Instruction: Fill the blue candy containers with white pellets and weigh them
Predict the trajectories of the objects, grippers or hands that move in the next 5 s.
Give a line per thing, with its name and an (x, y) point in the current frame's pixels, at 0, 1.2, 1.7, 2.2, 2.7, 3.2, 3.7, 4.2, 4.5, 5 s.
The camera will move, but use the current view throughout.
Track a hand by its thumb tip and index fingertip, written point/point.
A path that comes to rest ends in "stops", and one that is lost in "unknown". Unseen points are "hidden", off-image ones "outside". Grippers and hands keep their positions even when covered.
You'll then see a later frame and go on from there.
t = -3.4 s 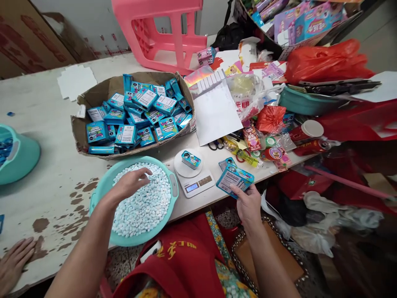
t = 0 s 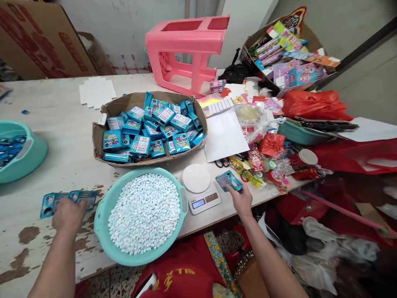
blue candy container: (229, 181) (204, 177) (164, 200) (198, 185) (201, 178) stops
blue candy container: (140, 145) (140, 145) (140, 145) (140, 145) (149, 146) (171, 239) (178, 206) (155, 208) (152, 210) (155, 202)
left hand: (91, 196)/(77, 201) (139, 182)/(139, 189) (130, 178)/(136, 187) (134, 175)/(134, 175) (150, 152)/(146, 144) (141, 201)/(137, 194) (147, 190)/(148, 194) (119, 194)/(121, 197) (120, 190)/(122, 194) (117, 186)/(125, 195)
right hand: (228, 186)/(234, 181) (200, 183)/(207, 175) (154, 211)/(158, 197) (196, 190)/(201, 180) (212, 181)/(219, 169) (170, 254)/(172, 229) (168, 220)/(174, 205) (140, 223)/(142, 209) (138, 221)/(142, 207) (140, 216)/(142, 202)

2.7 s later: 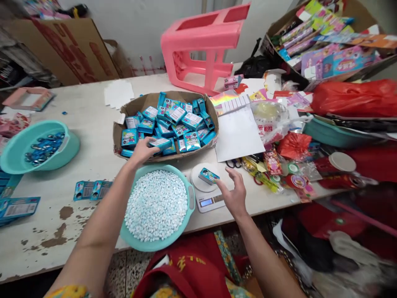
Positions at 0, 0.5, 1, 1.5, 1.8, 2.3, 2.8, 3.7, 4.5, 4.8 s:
blue candy container: (160, 144) (176, 234) (182, 205) (160, 205) (157, 206) (160, 199) (158, 199) (173, 199) (157, 204) (159, 201)
left hand: (160, 150)/(156, 143) (151, 195)/(148, 188) (156, 185)/(157, 189) (131, 188)/(132, 190) (131, 184)/(133, 187) (129, 180)/(136, 189) (122, 182)/(133, 185) (158, 191)/(157, 195) (128, 185)/(130, 189) (128, 184)/(131, 188)
right hand: (218, 182)/(226, 170) (173, 246)/(177, 224) (173, 215)/(179, 202) (148, 215)/(151, 203) (147, 213)/(151, 200) (148, 209)/(151, 196) (147, 208)/(149, 195) (164, 207)/(168, 195) (148, 211)/(150, 201) (149, 210)/(151, 198)

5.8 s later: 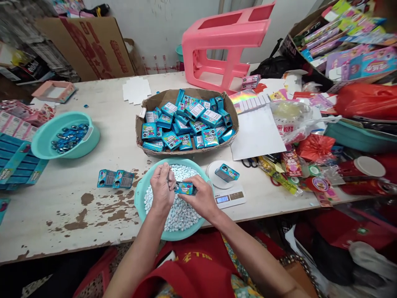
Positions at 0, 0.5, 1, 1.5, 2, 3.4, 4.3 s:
blue candy container: (227, 173) (227, 173) (227, 173) (206, 179) (196, 179) (230, 173) (215, 175)
blue candy container: (184, 189) (268, 191) (268, 186) stops
left hand: (169, 164)/(168, 172) (186, 184)/(183, 182) (186, 185)/(183, 184) (176, 164)/(188, 166) (175, 168)/(182, 169) (185, 169)/(186, 167) (189, 163)/(200, 169)
right hand: (180, 194)/(181, 183) (269, 192)/(279, 188) (243, 183)/(261, 173) (208, 186)/(208, 178) (196, 186)/(196, 176) (258, 186)/(259, 183) (217, 183)/(216, 174)

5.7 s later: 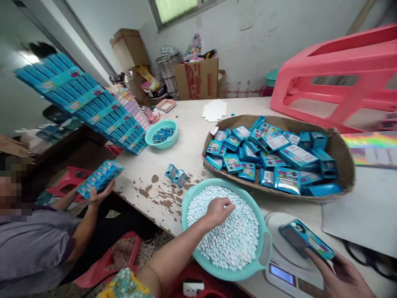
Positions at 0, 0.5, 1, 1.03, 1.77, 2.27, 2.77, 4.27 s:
blue candy container: hidden (301, 233) (301, 233) (301, 233) (263, 192) (189, 160) stops
blue candy container: (214, 162) (215, 160) (265, 184) (269, 185) outside (329, 288) (282, 269) (233, 231)
left hand: (234, 205)/(230, 209) (227, 163)/(219, 157) (264, 177)/(260, 172) (275, 187)/(272, 182) (266, 200)/(261, 184) (193, 161)/(186, 157) (287, 265)/(281, 240) (225, 200)/(224, 201)

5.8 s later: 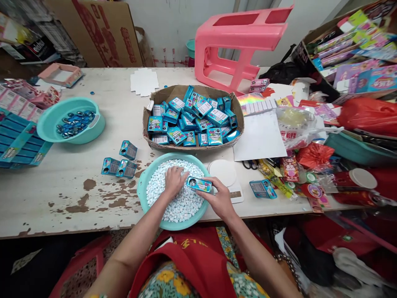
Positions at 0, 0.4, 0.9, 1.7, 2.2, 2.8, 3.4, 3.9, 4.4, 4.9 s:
blue candy container: (199, 185) (200, 186) (191, 187) (193, 185) (190, 185) (224, 177) (228, 168) stops
blue candy container: hidden hidden hidden hidden hidden hidden (190, 125) (199, 212) (202, 189) (185, 190)
left hand: (186, 172)/(186, 171) (186, 173)/(184, 176) (178, 162)/(178, 167) (185, 161)/(184, 169) (183, 159)/(183, 166) (181, 159)/(180, 160) (197, 137)/(190, 123) (182, 173)/(177, 168) unknown
right hand: (198, 192)/(202, 181) (200, 191)/(203, 182) (189, 192)/(191, 182) (192, 190)/(194, 181) (191, 189)/(193, 179) (229, 176)/(232, 169) (239, 170)/(254, 155) (197, 219)/(200, 200) (197, 195)/(203, 185) (181, 194)/(184, 185)

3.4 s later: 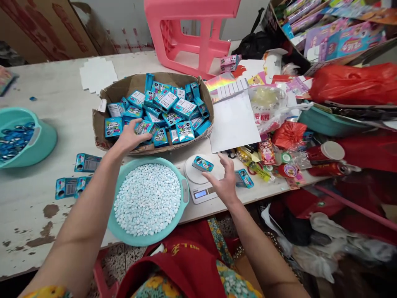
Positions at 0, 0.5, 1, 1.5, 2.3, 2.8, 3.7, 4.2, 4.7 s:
blue candy container: (144, 127) (154, 238) (161, 205) (141, 210) (144, 208) (148, 204) (154, 203) (144, 204) (142, 203)
left hand: (155, 140)/(145, 125) (148, 183)/(144, 177) unknown
right hand: (202, 173)/(216, 154) (151, 248)/(157, 221) (154, 215)/(162, 200) (136, 217)/(139, 205) (140, 215)/(143, 202) (142, 212)/(144, 198) (149, 210)/(155, 199) (138, 213)/(142, 201) (138, 211)/(140, 200)

